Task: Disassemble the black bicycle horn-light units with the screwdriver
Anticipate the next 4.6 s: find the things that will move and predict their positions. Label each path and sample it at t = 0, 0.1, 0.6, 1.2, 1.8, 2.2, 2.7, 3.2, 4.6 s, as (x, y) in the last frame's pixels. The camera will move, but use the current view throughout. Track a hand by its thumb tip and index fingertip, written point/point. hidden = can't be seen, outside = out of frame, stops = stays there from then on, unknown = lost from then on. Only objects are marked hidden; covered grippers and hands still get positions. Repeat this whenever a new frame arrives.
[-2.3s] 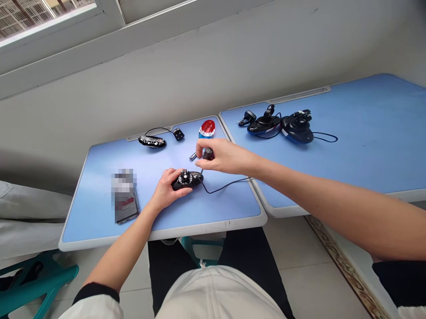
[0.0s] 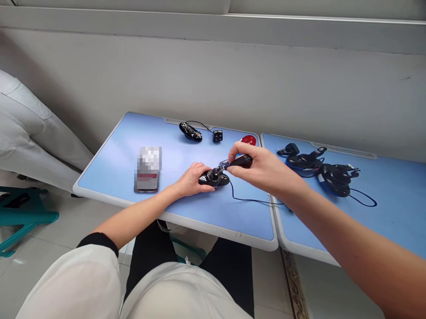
right hand: (233, 171)/(234, 166) (235, 172)/(234, 170) (225, 161)/(236, 165) (226, 163)/(238, 158) (222, 157)/(236, 158) (225, 156)/(234, 157) (231, 164)/(234, 158) (229, 162)/(236, 162) (243, 171)/(235, 170)

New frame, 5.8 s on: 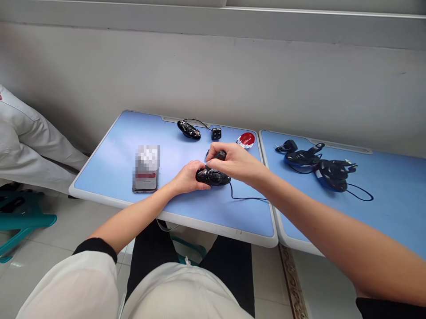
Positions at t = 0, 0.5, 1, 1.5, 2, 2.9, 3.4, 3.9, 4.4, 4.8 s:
black-handled screwdriver: (218, 157) (215, 158) (211, 161) (206, 159) (206, 159) (208, 162) (208, 161) (208, 160) (203, 160) (208, 161)
right hand: (212, 165)/(211, 165) (209, 164)/(208, 166) (202, 167)/(204, 168) (200, 166)/(202, 162) (200, 162)/(199, 159) (201, 165)/(205, 163) (200, 165)/(205, 164) (205, 165)/(202, 162) (196, 166)/(203, 163) (199, 164)/(205, 164)

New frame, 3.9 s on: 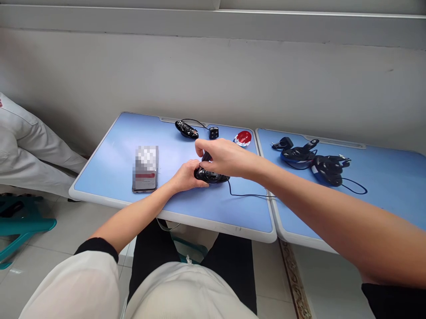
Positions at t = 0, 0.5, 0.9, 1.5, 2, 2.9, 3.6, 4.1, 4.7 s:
black-handled screwdriver: (206, 158) (201, 158) (206, 159) (204, 159) (258, 156) (254, 160) (254, 162) (236, 153) (215, 156)
right hand: (203, 163)/(200, 161) (194, 164)/(201, 161) (198, 162)/(204, 162) (202, 165)/(201, 164) (255, 160)/(257, 159) (250, 165)/(253, 165) (241, 163)/(250, 166) (229, 158)/(231, 157) (210, 163)/(210, 163)

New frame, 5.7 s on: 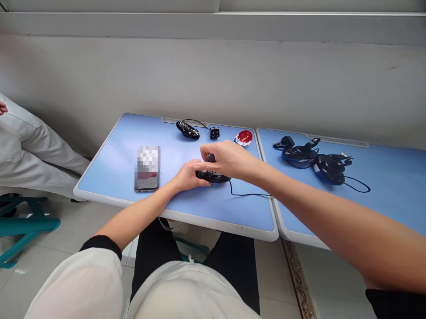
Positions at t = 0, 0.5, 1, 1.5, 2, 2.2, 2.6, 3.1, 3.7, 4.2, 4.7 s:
black-handled screwdriver: (210, 159) (212, 161) (265, 191) (256, 199) (263, 192) (263, 190) (256, 187) (242, 171) (258, 175) (265, 182) (250, 183)
black oval horn-light body: (212, 175) (212, 176) (217, 175) (243, 172) (248, 168) (248, 164) (239, 150) (229, 145) (224, 167) stops
red and blue light cover: hidden hidden hidden (242, 182) (245, 177) (248, 174) (236, 171) (230, 158) (243, 159) stops
left hand: (210, 184)/(208, 173) (211, 185)/(210, 171) (216, 184)/(216, 165) (244, 182)/(234, 173) (251, 178)/(238, 174) (250, 173)/(242, 171) (243, 158)/(236, 152) (234, 156)/(229, 148) (227, 178)/(225, 165) stops
right hand: (205, 165)/(209, 163) (207, 167)/(208, 167) (249, 185)/(254, 191) (251, 185)/(246, 183) (257, 179)/(250, 176) (253, 177)/(250, 175) (243, 169)/(244, 171) (232, 157)/(237, 155) (250, 165)/(255, 161) (254, 171)/(264, 168) (239, 170)/(241, 171)

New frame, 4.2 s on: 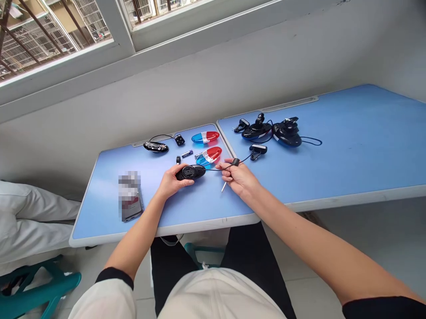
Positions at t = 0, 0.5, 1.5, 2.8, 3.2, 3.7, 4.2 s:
black-handled screwdriver: (230, 172) (218, 179) (220, 175) (217, 178) (217, 177) (216, 179) (218, 182)
left hand: (195, 182)/(192, 169) (195, 180)/(191, 169) (194, 179)/(190, 166) (197, 169)/(198, 174) (191, 150)/(195, 152) (176, 164)/(180, 165) (180, 179)/(178, 180)
right hand: (219, 166)/(225, 161) (206, 170)/(206, 170) (206, 168)/(211, 167) (198, 166)/(210, 170) (200, 168)/(211, 171) stops

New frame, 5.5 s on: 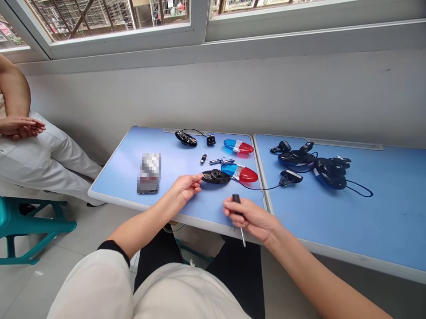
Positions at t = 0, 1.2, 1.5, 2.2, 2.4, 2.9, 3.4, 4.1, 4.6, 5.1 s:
black-handled screwdriver: (238, 214) (218, 150) (219, 149) (270, 171) (254, 173) (222, 177) (217, 180) (215, 186) (212, 179) (215, 150)
left hand: (203, 176)/(200, 177) (206, 179)/(202, 181) (204, 184)/(201, 181) (222, 163)/(226, 174) (217, 160)/(226, 172) (219, 160)/(219, 174) (220, 165)/(217, 173) (215, 162)/(215, 173) (211, 160)/(212, 172) (216, 164)/(221, 177)
right hand: (221, 202)/(229, 204) (219, 155)/(218, 154) (220, 155)/(218, 152) (253, 169)/(251, 174) (240, 172)/(237, 174) (216, 177)/(215, 178) (219, 184)/(212, 179) (218, 182)/(212, 183) (215, 183)/(206, 179) (220, 155)/(216, 153)

